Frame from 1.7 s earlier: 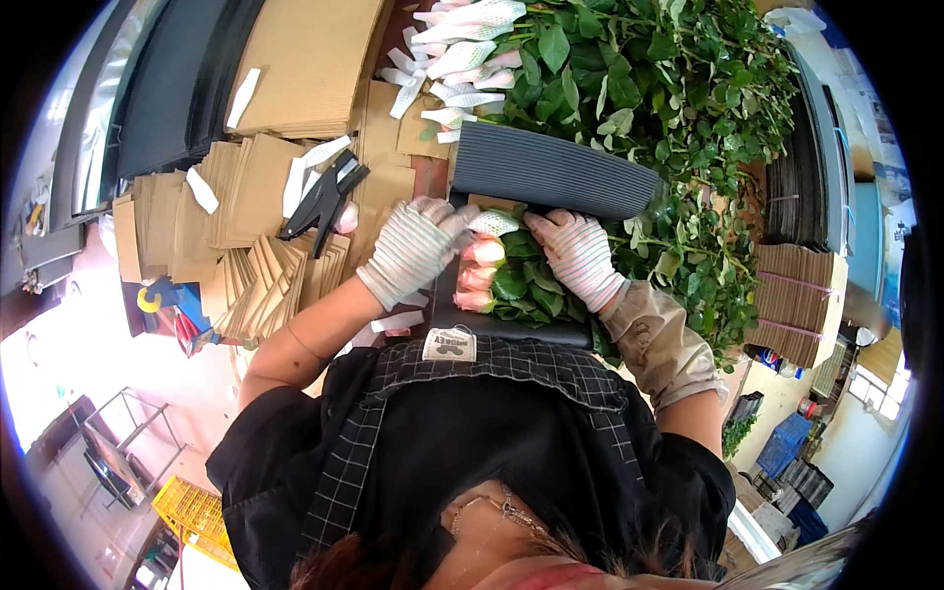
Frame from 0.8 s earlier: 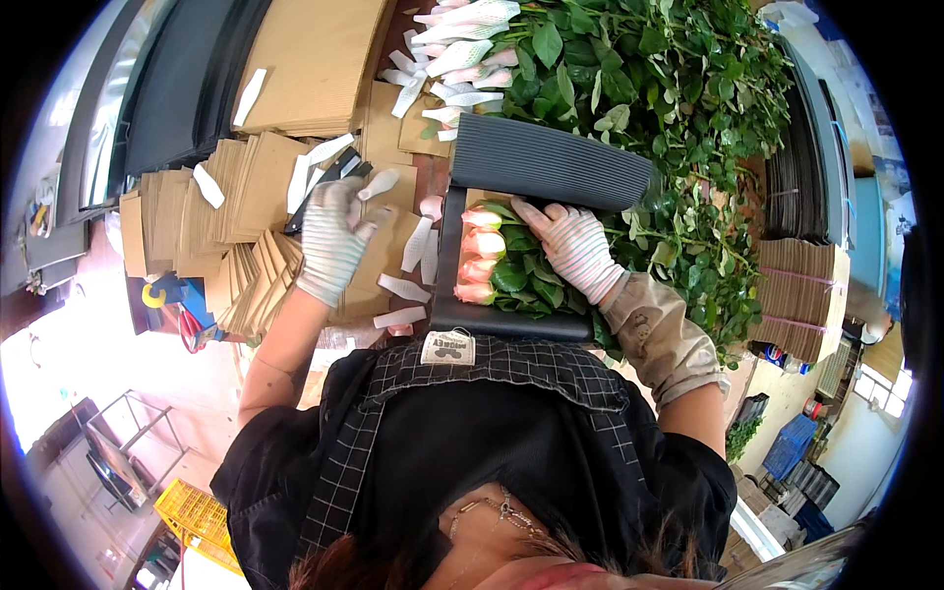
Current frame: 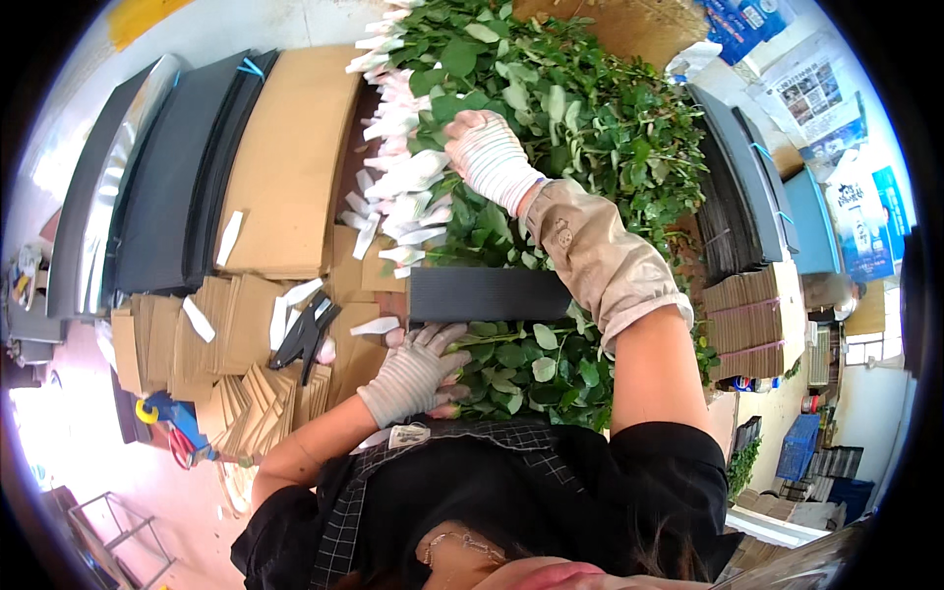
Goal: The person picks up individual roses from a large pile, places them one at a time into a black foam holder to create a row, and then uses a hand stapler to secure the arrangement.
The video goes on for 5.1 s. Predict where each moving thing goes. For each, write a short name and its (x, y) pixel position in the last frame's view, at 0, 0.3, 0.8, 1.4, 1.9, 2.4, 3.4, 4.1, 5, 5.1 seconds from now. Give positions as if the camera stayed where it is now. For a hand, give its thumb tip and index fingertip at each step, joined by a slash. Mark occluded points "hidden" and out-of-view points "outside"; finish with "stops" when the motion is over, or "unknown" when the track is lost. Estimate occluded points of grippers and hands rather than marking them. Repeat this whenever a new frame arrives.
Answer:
black corrugated wrapping sheet: (490, 298) (490, 298) (490, 298) (490, 298) (490, 298) (490, 298) (490, 298) (467, 454) (458, 371) (457, 362)
rose in white mesh sleeve: (420, 165) (478, 9) (495, 280) (411, 121) hidden hidden hidden hidden hidden hidden
pink rose: hidden hidden hidden hidden (599, 144) (719, 261) (441, 323) (431, 342) hidden hidden
left hand: (463, 395)/(466, 358) (413, 387)/(419, 359) (505, 348)/(454, 214) (417, 279)/(387, 218) (461, 380)/(463, 205) (356, 319)/(317, 281) (416, 360)/(424, 337) (370, 423)/(422, 428) (236, 433)/(212, 398) (280, 415)/(261, 384)
right hand: (464, 159)/(464, 143) (771, 20)/(768, 4) (558, 244)/(531, 224) (467, 108)/(461, 93) (708, 190)/(701, 145) (719, 255)/(708, 212) (471, 337)/(473, 324) (536, 496)/(512, 475) unknown

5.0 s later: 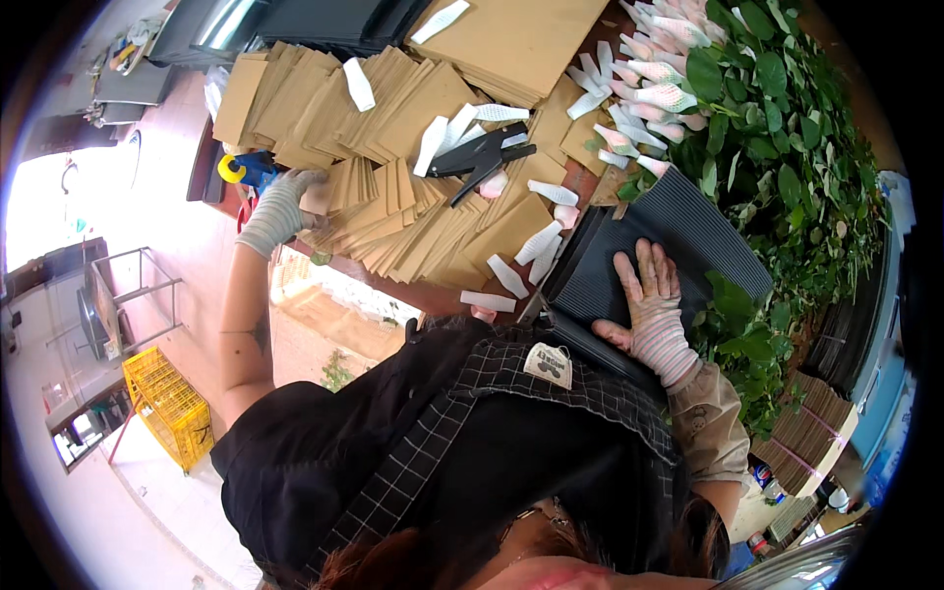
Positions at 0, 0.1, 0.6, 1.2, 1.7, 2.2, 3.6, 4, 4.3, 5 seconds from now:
black corrugated wrapping sheet: (639, 286) (639, 277) (649, 289) (689, 292) stops
brown cardboard divider: hidden hidden (493, 246) (622, 281) (626, 279) (620, 285) stops
pink rose: hidden hidden hidden hidden hidden (796, 108) (814, 108) (819, 171) (738, 102) (783, 268)
pink rose: hidden hidden hidden hidden hidden hidden (844, 197) (786, 208) (801, 221) (847, 270)
pink rose: hidden hidden hidden hidden hidden hidden (786, 215) (762, 120) (769, 172) (759, 321)
white mesh bud sleeve: hidden hidden hidden hidden hidden hidden (841, 196) (786, 208) (798, 219) (827, 252)
white mesh bud sleeve: hidden hidden hidden hidden hidden (763, 96) (793, 99) (792, 161) (784, 181) (751, 244)
white mesh bud sleeve: hidden hidden hidden hidden hidden hidden (776, 213) (744, 114) (753, 164) (750, 317)
left hand: (334, 219)/(325, 173) (402, 221)/(397, 179) (496, 228)/(496, 205) (590, 284)/(588, 259) (584, 328)/(625, 279) (585, 333)/(627, 284) (589, 327)/(620, 283) (825, 166)/(831, 211) (733, 104)/(731, 124) (888, 261)/(876, 291)

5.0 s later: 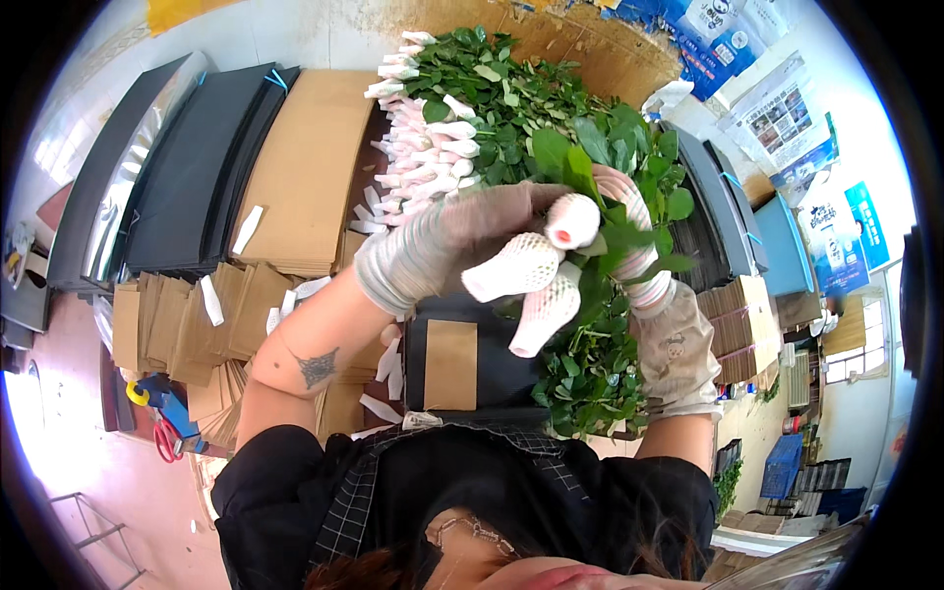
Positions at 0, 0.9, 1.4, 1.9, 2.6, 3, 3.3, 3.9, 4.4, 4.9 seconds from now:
pink rose: (516, 267) (477, 306) (472, 243) (445, 281) (489, 294) (515, 302) (440, 335) (440, 335) (435, 334) (443, 399)
pink rose: (572, 221) (515, 223) (495, 205) (468, 239) (522, 273) (552, 293) (467, 322) stops
pink rose: (547, 310) (540, 320) (525, 278) (494, 311) (520, 333) (532, 344) (456, 358) (780, 284) (494, 265) (494, 265)
white mesh bud sleeve: (572, 221) (505, 222) (365, 307) (451, 444) hidden hidden hidden hidden hidden hidden
white mesh bud sleeve: (510, 268) (475, 308) (462, 272) (485, 422) hidden hidden hidden hidden hidden hidden
white mesh bud sleeve: (546, 313) (540, 322) (524, 277) (496, 348) hidden hidden hidden hidden hidden hidden
left hand: (529, 198)/(587, 211) (497, 182)/(546, 208) (392, 288)/(409, 269) (463, 360)/(474, 387) (288, 439)/(259, 400) (463, 424)/(458, 371) (462, 432)/(453, 384) (463, 427)/(464, 377) (468, 426)/(465, 377) (409, 373)/(405, 370)
right hand: (575, 225)/(578, 178) (568, 226)/(567, 203) (566, 207)/(569, 191) (541, 232)/(541, 208) (746, 256)/(768, 222) (564, 342)/(580, 307) (552, 366)/(555, 315) (719, 316)/(723, 294) (478, 370)/(482, 347) (498, 401)/(481, 392)

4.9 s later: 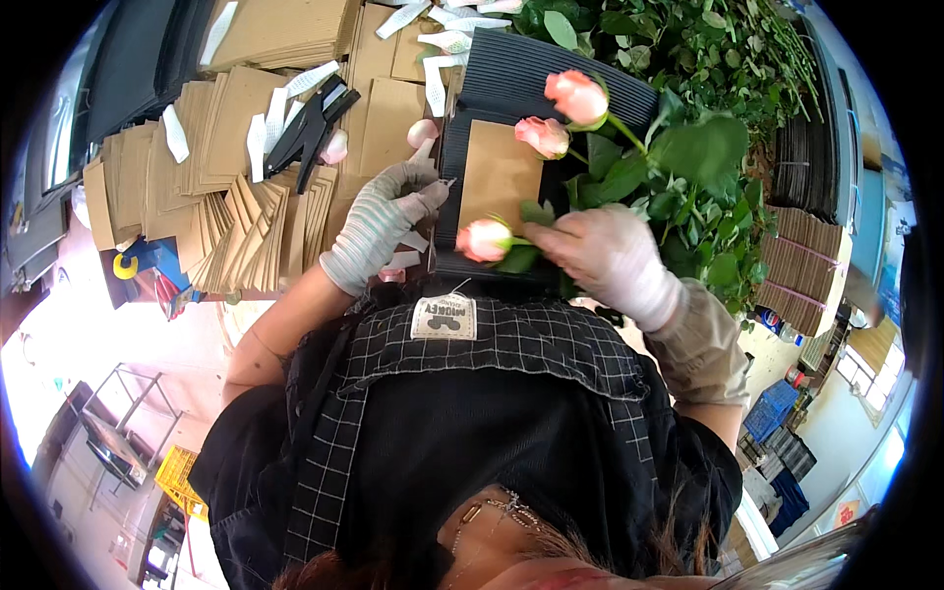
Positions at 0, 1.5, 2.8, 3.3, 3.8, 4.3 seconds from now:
pink rose: (543, 137) (543, 137) (504, 166) (507, 182) (498, 177) (503, 138)
pink rose: (577, 97) (702, 276) (482, 205) (488, 208) (480, 212) (480, 212)
left hand: (441, 192)/(438, 185) (481, 256)/(503, 238) (491, 239)/(504, 210) (495, 250)/(520, 211) (431, 182)/(428, 149) (434, 229)/(443, 200)
right hand: (557, 252)/(537, 234) (718, 266)/(720, 230) (543, 182)/(541, 166) (541, 200)/(537, 186) (535, 198)/(538, 189) (545, 187)/(544, 157)

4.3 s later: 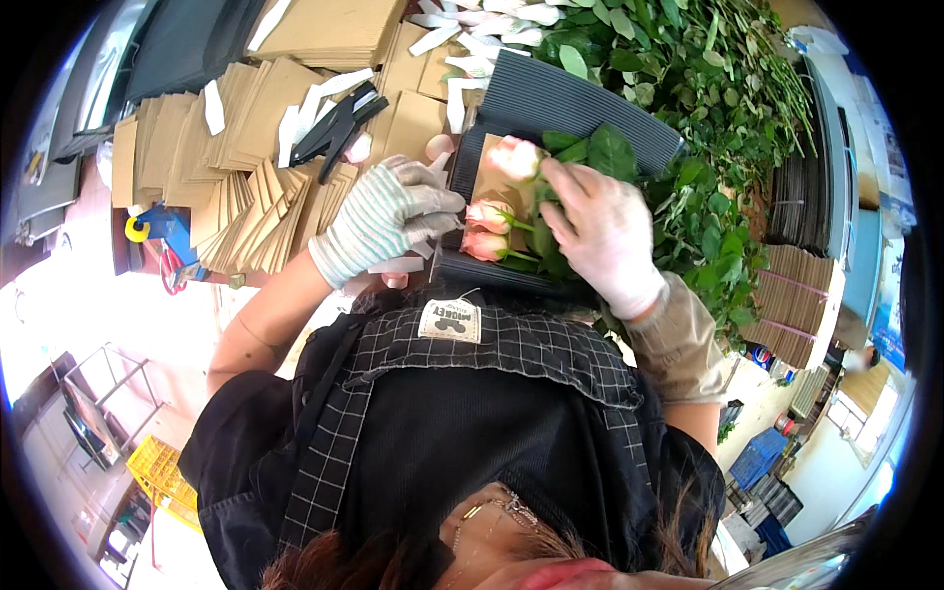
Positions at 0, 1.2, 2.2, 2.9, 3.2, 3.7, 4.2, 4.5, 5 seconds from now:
pink rose: (515, 158) (523, 155) (523, 155) (509, 196) (505, 188) hidden hidden hidden (512, 172)
pink rose: hidden hidden hidden hidden hidden hidden (540, 59) (526, 93) (744, 55)
white mesh bud sleeve: hidden hidden hidden hidden hidden hidden (531, 75) (531, 75) (732, 44)
left hand: (443, 233)/(454, 207) (473, 230)/(459, 219) (465, 266)/(501, 256) (488, 246)/(509, 221) (484, 245)/(511, 221) (491, 241)/(512, 209) (488, 254)/(505, 224) (480, 255)/(502, 231) (549, 195)/(566, 85)
right hand: (549, 202)/(551, 175) (525, 264)/(541, 257) (543, 239)/(531, 216) (558, 211)/(544, 190) (552, 214)/(538, 182) (558, 229)/(546, 190) (738, 137)/(731, 117) (615, 132)/(615, 118) (788, 160)/(795, 132)

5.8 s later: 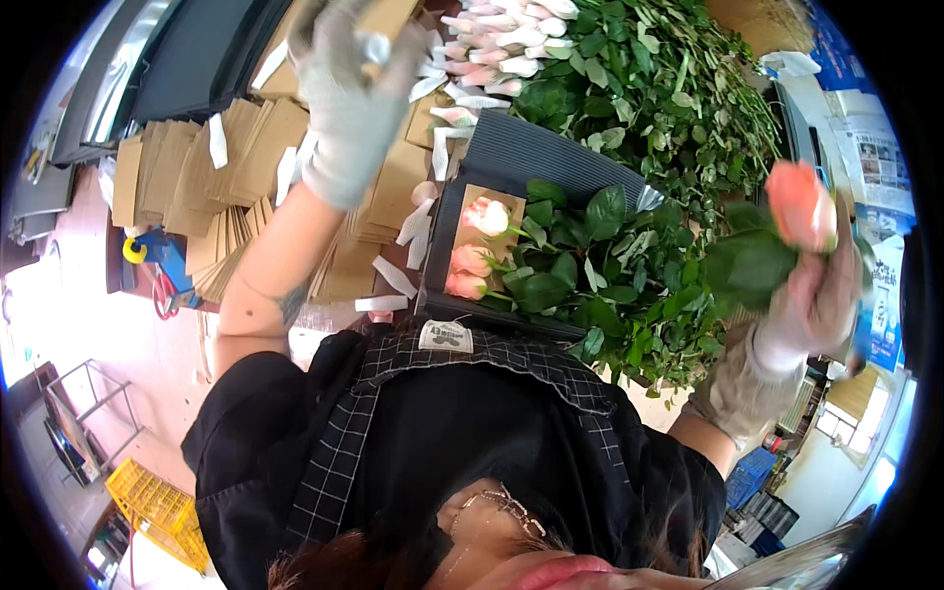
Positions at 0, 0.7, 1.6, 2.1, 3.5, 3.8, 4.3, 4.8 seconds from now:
pink rose: (487, 217) hidden (480, 244) (472, 230) hidden hidden hidden hidden
pink rose: (799, 205) (481, 216) (552, 207) (595, 271) hidden hidden hidden hidden
white mesh bud sleeve: (375, 49) (423, 156) (423, 156) (423, 156) hidden hidden hidden hidden
rose in white mesh sleeve: hidden hidden hidden hidden (552, 179) (826, 175) (579, 122) (534, 185)
left hand: (432, 27)/outside (484, 280)/(496, 235) (486, 292)/(489, 244) (463, 276)/(487, 234) (466, 295)/(482, 241) (464, 299)/(481, 244) (467, 295)/(488, 243) (589, 230)/(583, 104)
right hand: (811, 229)/(820, 183) (531, 235)/(509, 211) (584, 233)/(592, 203) (619, 281)/(638, 251) (613, 177)/(604, 172) (780, 162)/(787, 144) (657, 123)/(643, 95) (619, 172)/(592, 149)

